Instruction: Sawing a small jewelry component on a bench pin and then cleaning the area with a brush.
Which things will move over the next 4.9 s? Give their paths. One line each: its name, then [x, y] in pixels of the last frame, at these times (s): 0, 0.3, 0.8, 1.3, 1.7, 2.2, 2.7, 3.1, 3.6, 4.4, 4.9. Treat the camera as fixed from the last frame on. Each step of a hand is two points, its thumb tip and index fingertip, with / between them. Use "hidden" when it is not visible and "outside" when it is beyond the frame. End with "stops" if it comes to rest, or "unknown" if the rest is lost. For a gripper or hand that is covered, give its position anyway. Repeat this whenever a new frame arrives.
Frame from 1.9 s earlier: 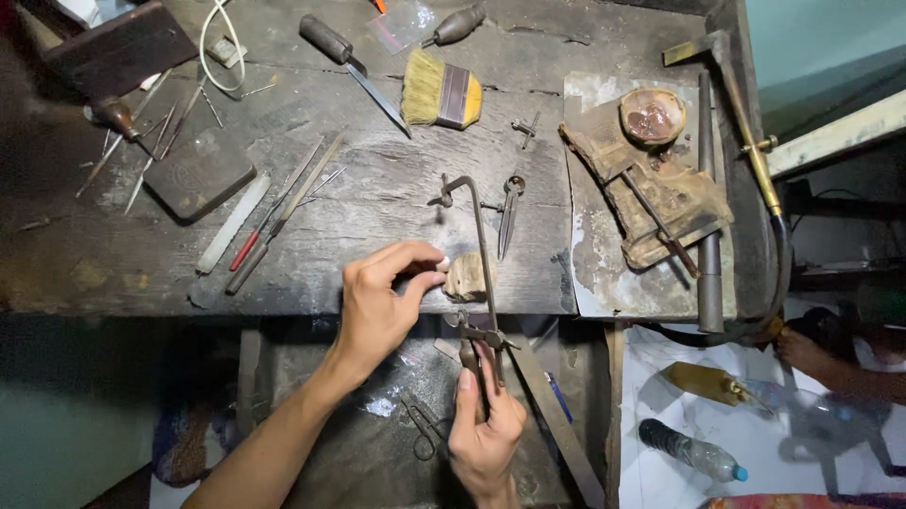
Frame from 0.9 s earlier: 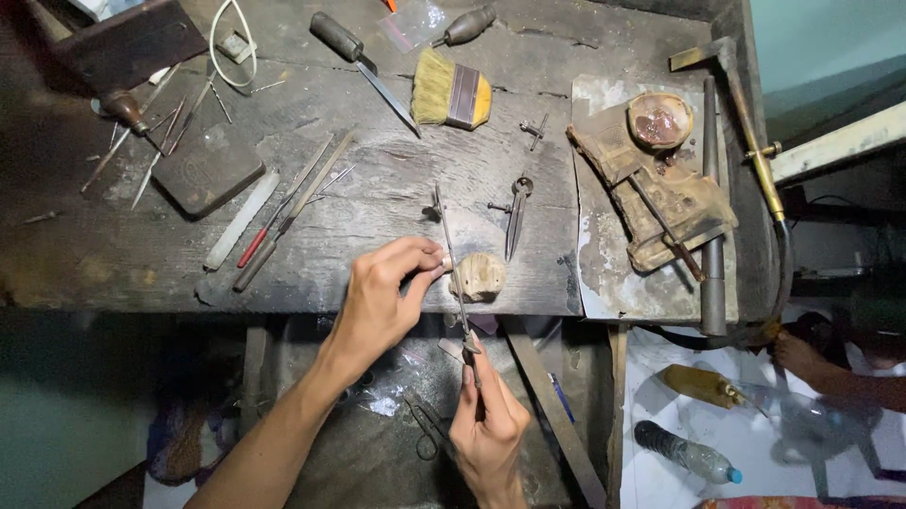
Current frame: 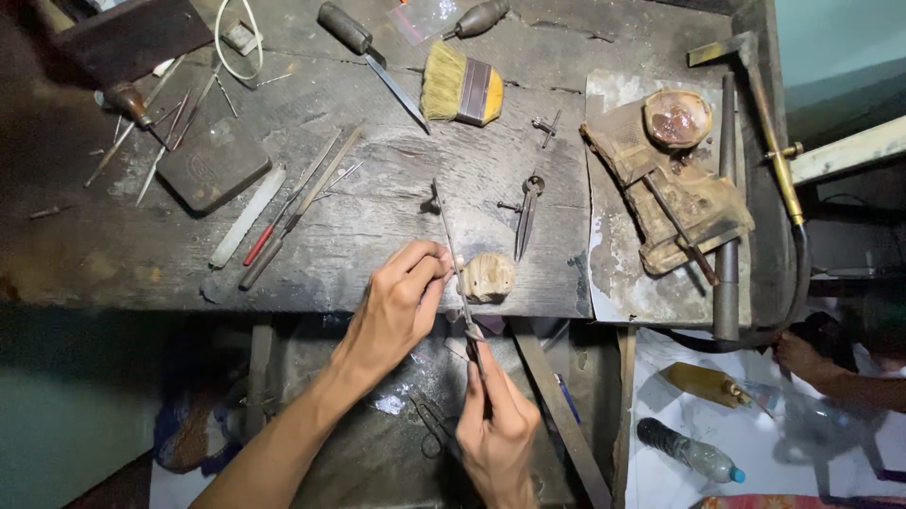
jeweler's saw with dark metal frame: [462, 291] [460, 284] [464, 287] [468, 309] [465, 300] [466, 306] [465, 300] [462, 294] [493, 316] [529, 306] [528, 304]
left hand: [438, 272]/[439, 282] [438, 271]/[439, 281] [435, 268]/[438, 281] [436, 271]/[440, 281] [436, 273]/[439, 285] [437, 274]/[440, 284] [438, 275]/[441, 283] [438, 277]/[439, 287] [446, 275]/[445, 279] [456, 276]/[463, 254] [458, 293]/[459, 271]
right hand: [473, 374]/[479, 342] [471, 367]/[475, 335] [471, 371]/[479, 339] [482, 396]/[486, 365] [476, 378]/[480, 340] [480, 392]/[483, 353] [479, 378]/[482, 342] [478, 373]/[478, 338] [499, 415]/[516, 391] [514, 378]/[515, 354] [514, 376]/[514, 354]

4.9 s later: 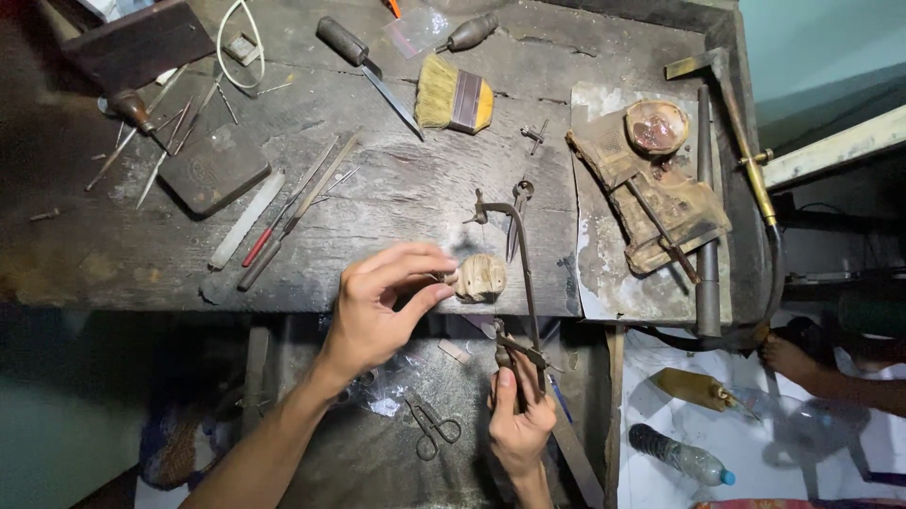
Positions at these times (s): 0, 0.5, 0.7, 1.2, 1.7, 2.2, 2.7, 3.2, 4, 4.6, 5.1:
wide silver ring: [450, 277] [454, 301] [458, 312] [463, 317] [470, 324] [469, 343] [470, 344] [472, 343] [468, 327] [433, 304] [439, 322]
left hand: [452, 288]/[454, 266] [454, 318]/[431, 254] [452, 326]/[429, 261] [454, 326]/[430, 262] [469, 346]/[439, 270] [475, 371]/[473, 324] [480, 367]/[473, 314] [466, 348]/[455, 285] [470, 344]/[445, 266] [428, 316]/[411, 286] [444, 333]/[441, 330]

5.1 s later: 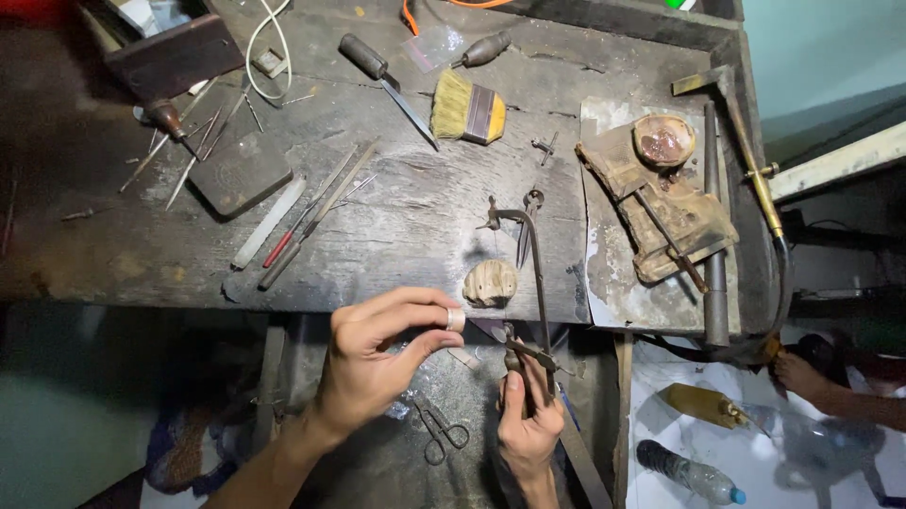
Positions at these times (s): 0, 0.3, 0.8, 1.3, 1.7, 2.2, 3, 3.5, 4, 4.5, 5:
jeweler's saw with dark metal frame: [532, 311] [533, 310] [534, 309] [535, 309] [534, 308] [534, 309] [533, 309] [533, 309] [549, 309] [499, 319] [466, 338]
wide silver ring: [454, 320] [456, 323] [461, 322] [461, 321] [464, 328] [463, 325] [455, 320] [410, 280] stops
white wax stick: [269, 222] [269, 222] [269, 222] [269, 222] [269, 222] [269, 222] [269, 222] [269, 222] [269, 222] [262, 222] [401, 354]
left hand: [459, 330]/[456, 327] [462, 332]/[459, 326] [467, 334]/[463, 331] [460, 329]/[467, 308] [453, 329]/[477, 315] [450, 325]/[469, 291] [444, 317]/[462, 308] [414, 292]/[416, 272] [397, 337]/[383, 298] [259, 237]/[253, 231] [395, 361]/[412, 355]
right hand: [514, 377]/[519, 354] [515, 376]/[519, 355] [518, 376]/[521, 352] [516, 377]/[520, 354] [517, 376]/[518, 354] [517, 375]/[519, 355] [516, 377]/[520, 355] [515, 376]/[519, 352] [510, 397]/[527, 350] [479, 415]/[484, 375] [463, 430]/[467, 399]

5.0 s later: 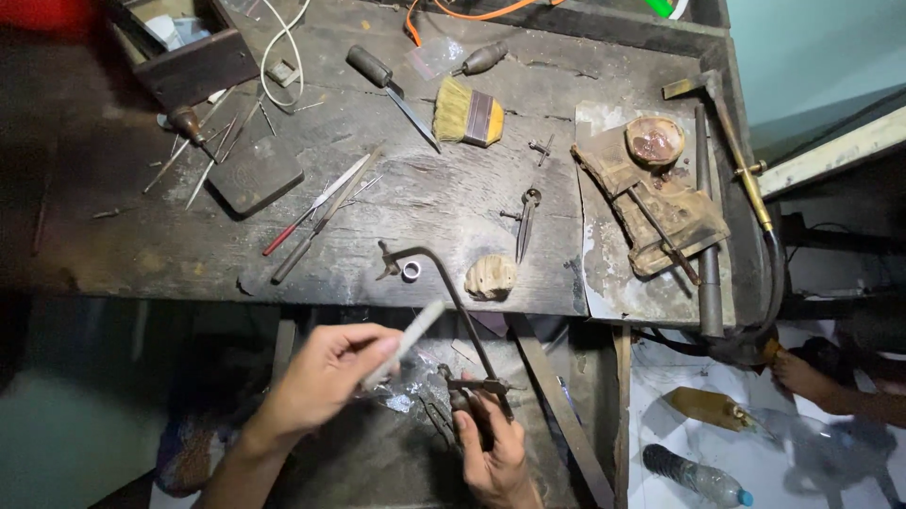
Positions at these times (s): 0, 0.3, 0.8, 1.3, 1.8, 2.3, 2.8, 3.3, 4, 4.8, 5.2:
jeweler's saw with dark metal frame: [464, 331] [496, 329] [532, 305] [481, 300] [469, 288] [463, 273] [471, 310] [473, 298] [475, 299] [466, 273] [470, 297]
wide silver ring: [411, 269] [411, 269] [437, 265] [462, 267] stops
white wax stick: [402, 345] [306, 240] [267, 231] stops
left hand: [396, 350]/[413, 347] [308, 259]/[304, 247] [441, 273]/[440, 254] [461, 274]/[461, 263] [456, 271]/[452, 271] [455, 268]/[451, 275] stops
right hand: [463, 419]/[467, 389] [476, 417]/[491, 384] [500, 394]/[524, 351] [485, 370]/[490, 344] [478, 354]/[477, 330] [476, 343]/[479, 310] [482, 381]/[487, 345] [481, 366]/[483, 336] [484, 367]/[486, 334] [479, 347]/[479, 316] [479, 369]/[487, 330]

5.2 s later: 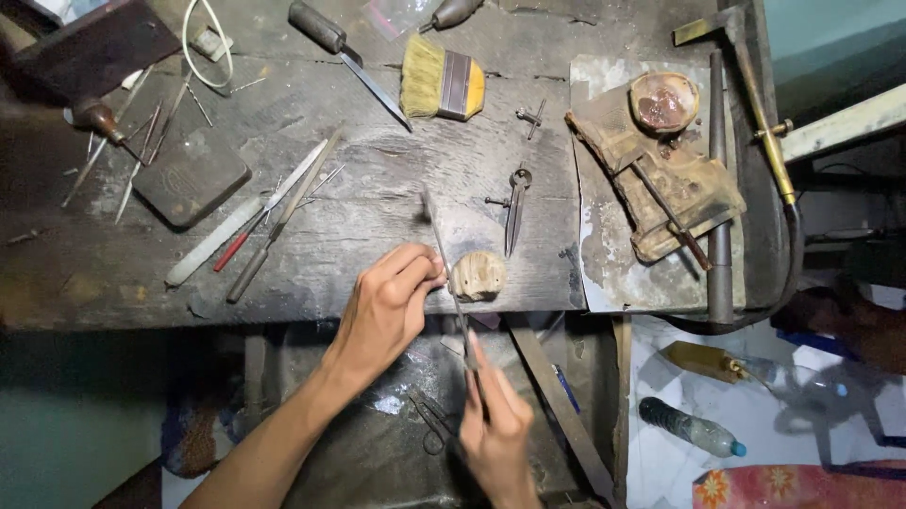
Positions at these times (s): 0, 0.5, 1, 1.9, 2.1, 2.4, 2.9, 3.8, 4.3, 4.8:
jeweler's saw with dark metal frame: [457, 301] [465, 310] [457, 292] [464, 291] [460, 282] [456, 282] [455, 283] [462, 321] [459, 306] [459, 299]
right hand: [470, 381]/[477, 341] [478, 394]/[477, 367] [467, 369]/[466, 335] [476, 369]/[482, 335] [475, 364]/[478, 333] [466, 361]/[467, 329] [464, 357]/[468, 322] [481, 401]/[482, 362] [475, 389]/[476, 351] [474, 386]/[464, 346]

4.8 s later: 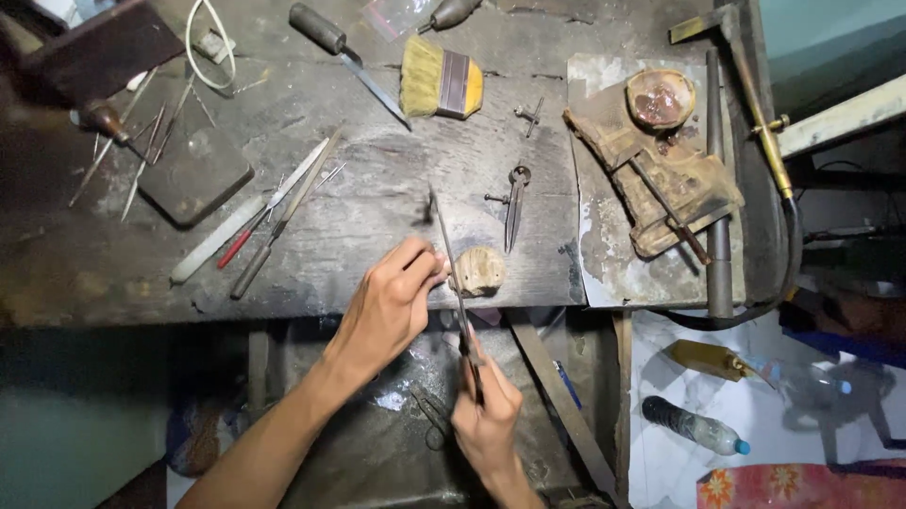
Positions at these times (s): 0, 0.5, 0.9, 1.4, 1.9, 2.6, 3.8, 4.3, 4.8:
jeweler's saw with dark metal frame: [459, 296] [472, 324] [472, 294] [459, 286] [454, 286] [464, 301] [460, 301] [465, 299] [483, 293]
left hand: [432, 270]/[431, 281] [436, 273]/[434, 280] [438, 274]/[439, 262] [437, 273]/[436, 273] [434, 269]/[436, 271] [431, 267]/[433, 275] [429, 268]/[433, 276] [431, 268]/[431, 277] [438, 270]/[438, 259]
right hand: [474, 381]/[463, 342] [478, 400]/[481, 372] [481, 368]/[472, 354] [469, 359]/[469, 331] [465, 355]/[467, 326] [473, 374]/[476, 342] [474, 380]/[474, 341] [475, 377]/[477, 343] [485, 377]/[485, 352]

